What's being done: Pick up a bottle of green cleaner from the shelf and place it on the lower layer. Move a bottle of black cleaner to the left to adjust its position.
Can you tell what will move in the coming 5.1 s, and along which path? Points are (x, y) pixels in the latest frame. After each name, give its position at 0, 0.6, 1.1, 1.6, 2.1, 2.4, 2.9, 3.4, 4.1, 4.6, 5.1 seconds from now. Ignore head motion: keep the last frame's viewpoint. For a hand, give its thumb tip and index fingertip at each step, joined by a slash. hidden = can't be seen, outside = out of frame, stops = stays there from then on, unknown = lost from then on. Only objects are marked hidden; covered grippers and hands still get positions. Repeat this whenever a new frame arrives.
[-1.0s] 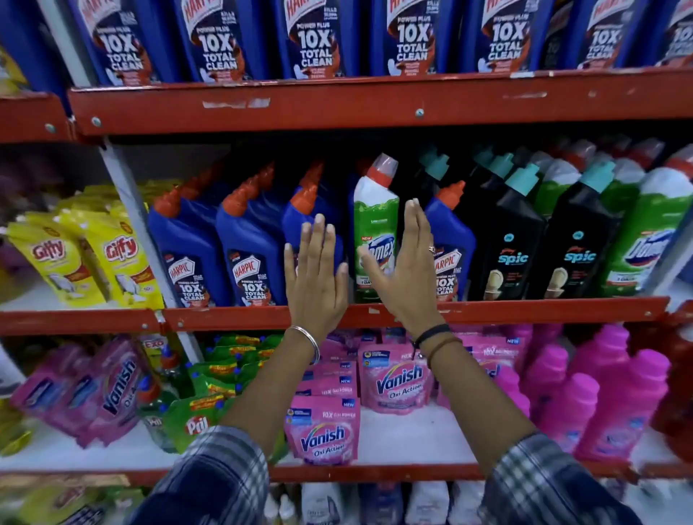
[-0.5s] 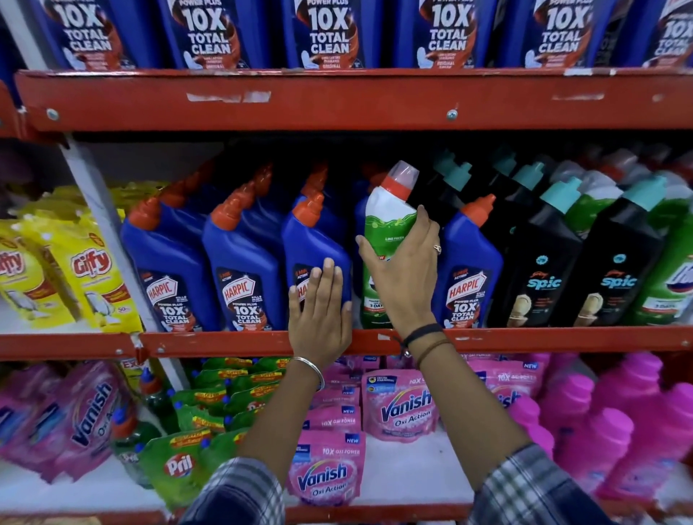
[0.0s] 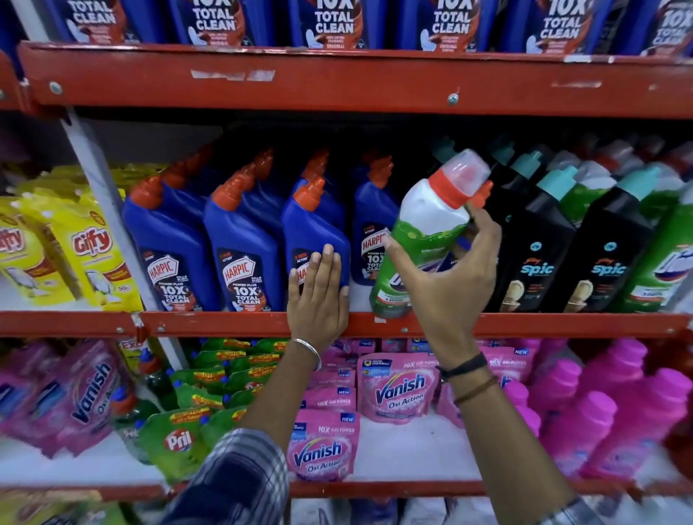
green and white Domex bottle: (427, 237) (426, 385) (413, 413) (412, 420) stops
blue Harpic bottle with orange cap: (468, 247) (468, 247) (468, 247) (468, 247) (461, 251) (436, 247) (391, 252) stops
black Spic bottle with teal cap: (604, 249) (604, 249) (604, 249) (604, 249) (604, 249) (604, 249) (604, 249) (604, 249) (604, 249) (626, 266) (572, 228)
right hand: (393, 232)/(467, 206) (400, 383)/(451, 359) (391, 411)/(432, 388) (436, 324)/(485, 319) (421, 281)/(491, 267) (399, 276)/(464, 254) (355, 275)/(422, 256) (383, 285)/(428, 267) (564, 268)/(637, 256) (573, 273)/(655, 267) (519, 250)/(595, 231)

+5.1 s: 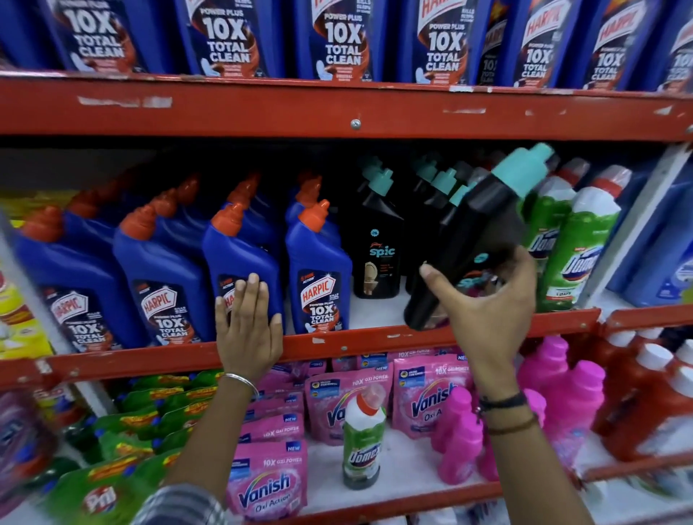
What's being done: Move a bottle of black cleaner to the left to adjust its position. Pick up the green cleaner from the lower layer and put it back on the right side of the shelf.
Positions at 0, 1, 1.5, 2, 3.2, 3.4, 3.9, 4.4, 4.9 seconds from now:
green and white Domex bottle: (364, 437) (364, 437) (364, 434) (365, 433) (545, 233) (533, 243) (526, 242) (526, 243) (536, 240)
black Spic bottle with teal cap: (474, 240) (390, 260) stops
left hand: (274, 309)/(257, 278) (274, 312)/(257, 281) (274, 311)/(258, 281) (275, 311)/(257, 280) (274, 309)/(259, 278) (273, 310)/(258, 278) (273, 310)/(258, 277) (273, 309)/(260, 277) (262, 260)/(252, 245)
right hand: (429, 263)/(496, 241) (363, 281)/(421, 265) (341, 456)/(387, 421) (344, 458)/(375, 434) (513, 252)/(569, 235) (501, 263)/(557, 241) (498, 260)/(555, 233) (498, 262)/(555, 232) (511, 241)/(544, 228)

